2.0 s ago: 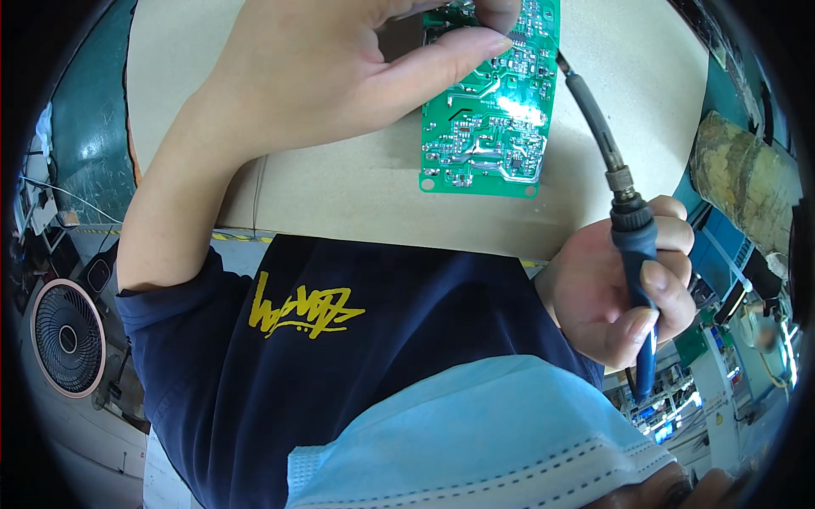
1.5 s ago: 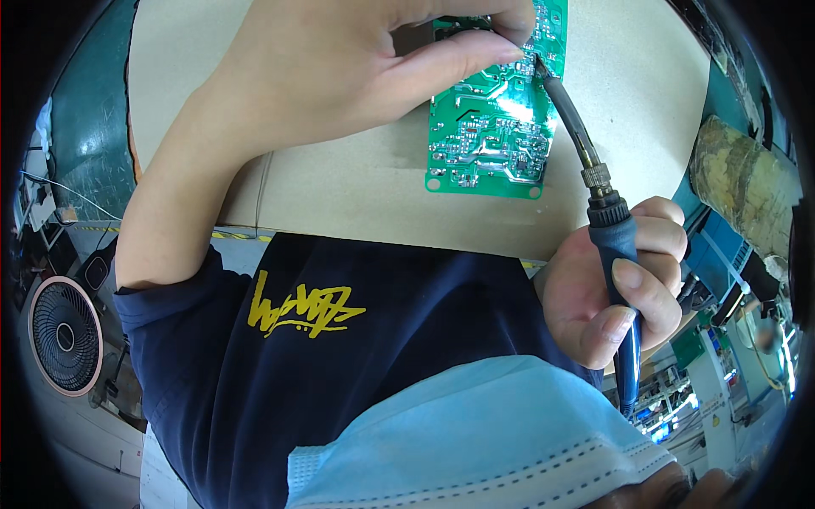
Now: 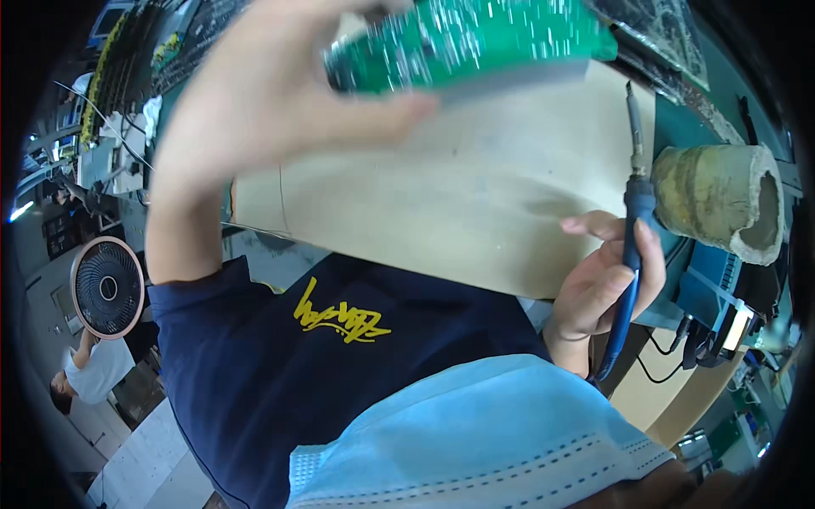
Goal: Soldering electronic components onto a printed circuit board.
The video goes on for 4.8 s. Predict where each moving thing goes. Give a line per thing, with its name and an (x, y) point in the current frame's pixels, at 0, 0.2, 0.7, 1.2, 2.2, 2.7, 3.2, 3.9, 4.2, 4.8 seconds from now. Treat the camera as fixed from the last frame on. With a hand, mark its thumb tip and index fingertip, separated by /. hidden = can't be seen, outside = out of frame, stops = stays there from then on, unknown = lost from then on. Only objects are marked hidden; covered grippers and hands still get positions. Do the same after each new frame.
blue-handled soldering iron: (638, 210) (630, 210) (635, 198) (638, 190) (640, 190) (619, 193) (721, 295) (544, 135) (540, 93) (456, 88)
green circuit board: hidden hidden hidden hidden hidden (208, 32) (443, 174) (463, 184) stops
thin silver solder wire: (281, 197) (311, 16) (314, 26) (315, 30) (288, 10) (258, 138) (267, 151) (287, 178) (287, 158) (291, 150)
left hand: (413, 91)/(422, 11) outside unknown
right hand: (624, 282)/(644, 213) (618, 279)/(636, 212) (625, 271)/(636, 209) (631, 266)/(642, 206) (640, 268)/(651, 206) (616, 255)/(627, 195) (702, 315)/(733, 295) (581, 191)/(571, 124) (601, 115)/(564, 82) (463, 105)/(477, 81)

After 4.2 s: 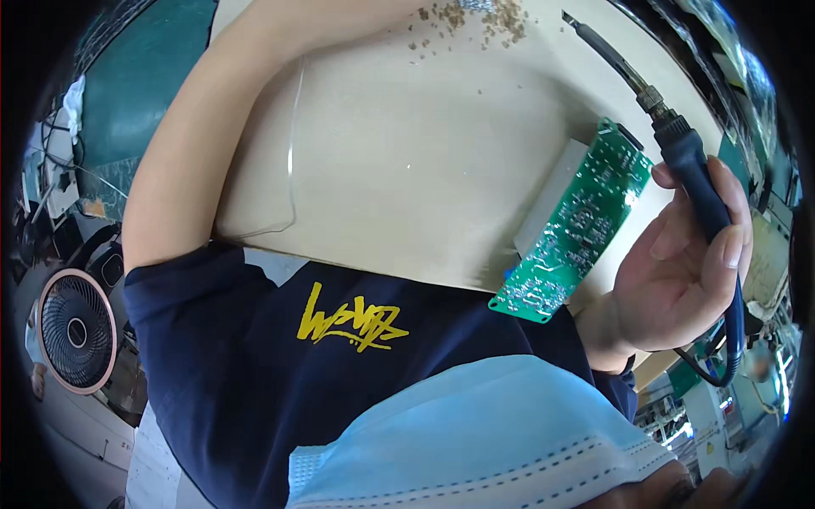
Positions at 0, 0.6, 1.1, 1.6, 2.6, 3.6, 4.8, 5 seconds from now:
blue-handled soldering iron: (681, 153) (620, 121) (606, 117) (604, 115) (639, 151) (655, 302) (649, 296) (648, 294)
green circuit board: (579, 223) (579, 223) (579, 223) (579, 223) (579, 223) (605, 196) (601, 217) (601, 216)
thin silver solder wire: (290, 153) (300, 142) (305, 138) (304, 138) (301, 144) (409, 306) (441, 269) (444, 266)
left hand: outside outside outside outside outside (554, 255)/(596, 217) (602, 173)/(619, 178) (601, 175)/(619, 177)
right hand: (739, 242)/(704, 151) (677, 213)/(641, 120) (655, 194)/(630, 121) (653, 190)/(626, 124) (688, 255)/(663, 158) (656, 374)/(665, 328) (653, 365)/(655, 320) (652, 364)/(654, 319)

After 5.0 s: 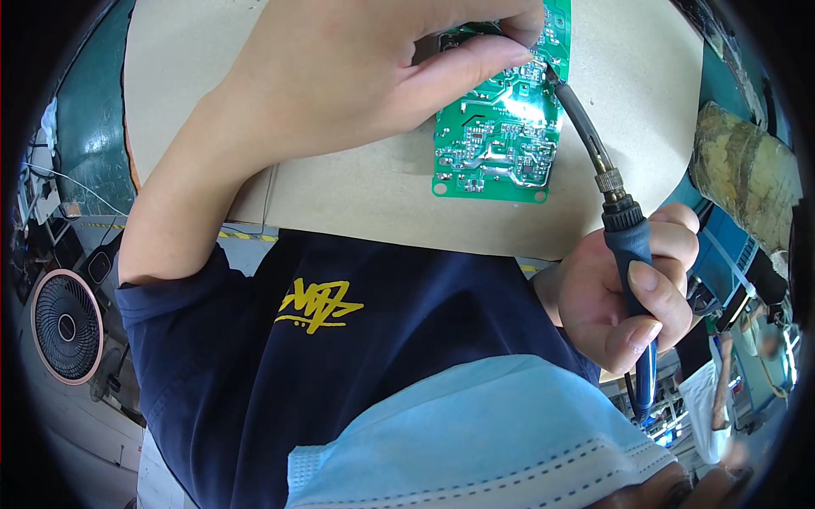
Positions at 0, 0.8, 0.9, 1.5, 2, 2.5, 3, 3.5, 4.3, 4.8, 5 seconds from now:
blue-handled soldering iron: (625, 229) (626, 227) (634, 230) (618, 240) (615, 233) (674, 130) (730, 197) (722, 216) (710, 186) (702, 164) (700, 154)
green circuit board: (502, 97) (500, 95) (502, 95) (499, 93) (501, 91) (495, 83) (506, 31) hidden hidden hidden hidden
thin silver solder wire: (270, 193) (268, 197) (269, 195) (265, 196) (268, 190) (222, 80) outside hidden (143, 22) (137, 42) (122, 39)
left hand: (500, 51)/(512, 34) (497, 50)/(509, 33) (495, 50)/(508, 34) (490, 40)/(501, 32) (490, 36)/(500, 27) outside (488, 82)/outside unknown
right hand: (642, 341)/(639, 268) (642, 337)/(641, 262) (647, 344)/(646, 266) (622, 363)/(627, 283) (616, 363)/(623, 280) (638, 270)/(685, 134) (680, 328)/(744, 217) (673, 322)/(727, 235) (681, 312)/(717, 214) (689, 276)/(716, 189) (693, 263)/(714, 176)

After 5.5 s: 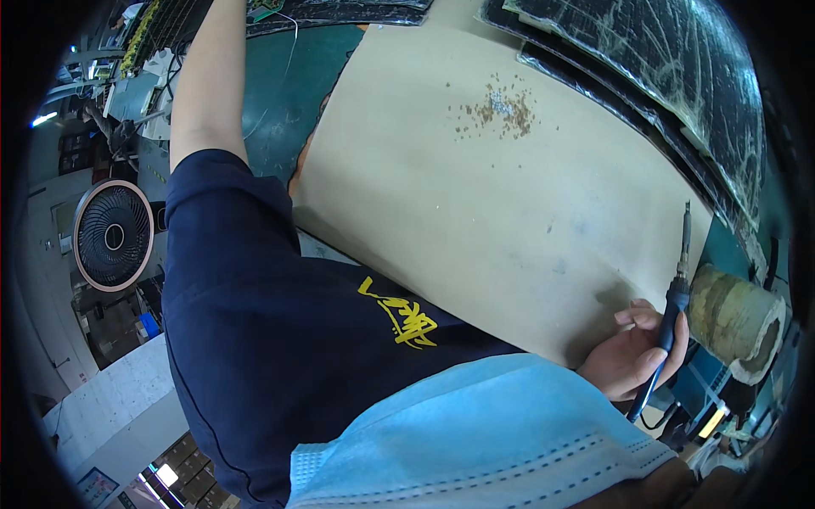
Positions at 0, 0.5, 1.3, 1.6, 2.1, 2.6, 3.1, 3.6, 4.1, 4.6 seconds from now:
blue-handled soldering iron: (676, 300) (712, 415) (604, 235) (601, 231) (674, 227) (582, 187) (574, 182) (569, 179) (590, 191) (642, 319)
green circuit board: (264, 8) outside (560, 260) (553, 256) (539, 254) (539, 254) (539, 254) (539, 254) (539, 254) (544, 242)
thin silver solder wire: (288, 66) hidden hidden hidden (354, 169) (359, 161) (360, 160) (358, 162) (366, 157) hidden
left hand: outside outside (533, 215)/(538, 262) (516, 211)/(519, 203) (504, 67)/(506, 70) (500, 85)/(498, 77) (505, 103)/(500, 96) (505, 104)/(501, 98) (485, 102)/(480, 93) (482, 324)/(481, 313)
right hand: (663, 361)/(686, 313) (677, 423)/(710, 422) (529, 281)/(581, 236) (535, 275)/(577, 234) (701, 292)/(695, 225) (600, 226)/(600, 189) (587, 220)/(598, 183) (581, 214)/(590, 178) (608, 252)/(611, 189) (642, 394)/(664, 331)

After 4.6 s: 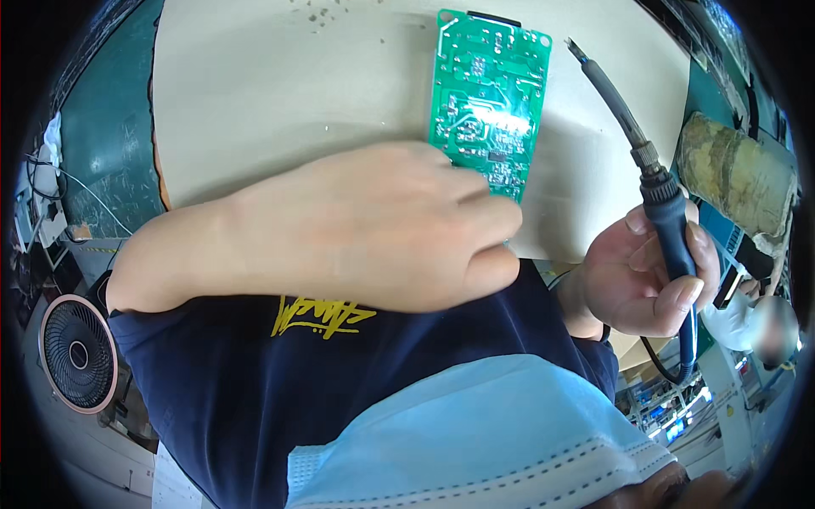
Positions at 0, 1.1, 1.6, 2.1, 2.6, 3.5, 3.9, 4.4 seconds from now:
blue-handled soldering iron: (663, 206) (614, 226) (614, 224) (615, 225) (616, 225) (612, 235) (599, 231) (620, 233)
left hand: (446, 256)/(438, 249) (492, 79)/(514, 70) (492, 80)/(511, 76) (497, 80)/(517, 76) (490, 80)/(513, 76) (500, 86)/(526, 78) (491, 80)/(513, 76) (496, 79)/(516, 70)
right hand: (682, 308)/(699, 224) (640, 311)/(642, 248) (635, 308)/(638, 249) (640, 308)/(640, 248) (639, 309)/(639, 249) (620, 321)/(624, 268) (603, 321)/(610, 264) (621, 323)/(626, 271)

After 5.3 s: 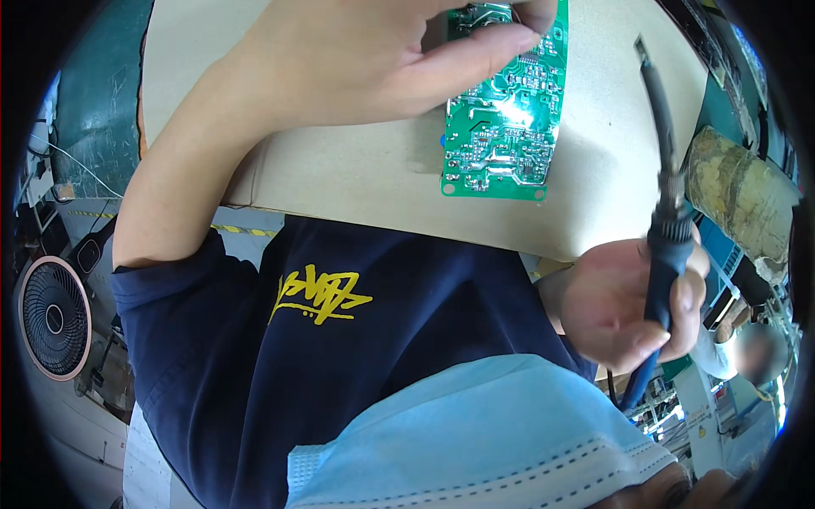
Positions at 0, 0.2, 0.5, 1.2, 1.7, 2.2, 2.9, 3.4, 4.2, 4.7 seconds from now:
blue-handled soldering iron: (670, 239) (646, 167) (623, 176) (714, 216) (712, 203) (707, 184) (698, 165) (698, 179) (727, 305) (725, 275)
green circuit board: (504, 97) (516, 94) (503, 75) hidden hidden hidden hidden hidden hidden hidden
green circuit board: hidden hidden hidden hidden hidden hidden hidden hidden (436, 57) (532, 124)
thin silver solder wire: (256, 176) (296, 168) (265, 197) (99, 87) outside outside (139, 22) (112, 43) (273, 272) (248, 294)
left hand: (501, 32)/(526, 24) outside outside unknown
right hand: (641, 350)/(693, 292) (599, 277)/(656, 189) (563, 285)/(622, 185) (677, 293)/(708, 218) (684, 272)/(709, 207) (689, 270)/(709, 201) (692, 250)/(703, 186) (684, 253)/(699, 188) (693, 321)/(724, 313) (672, 322)/(715, 276)

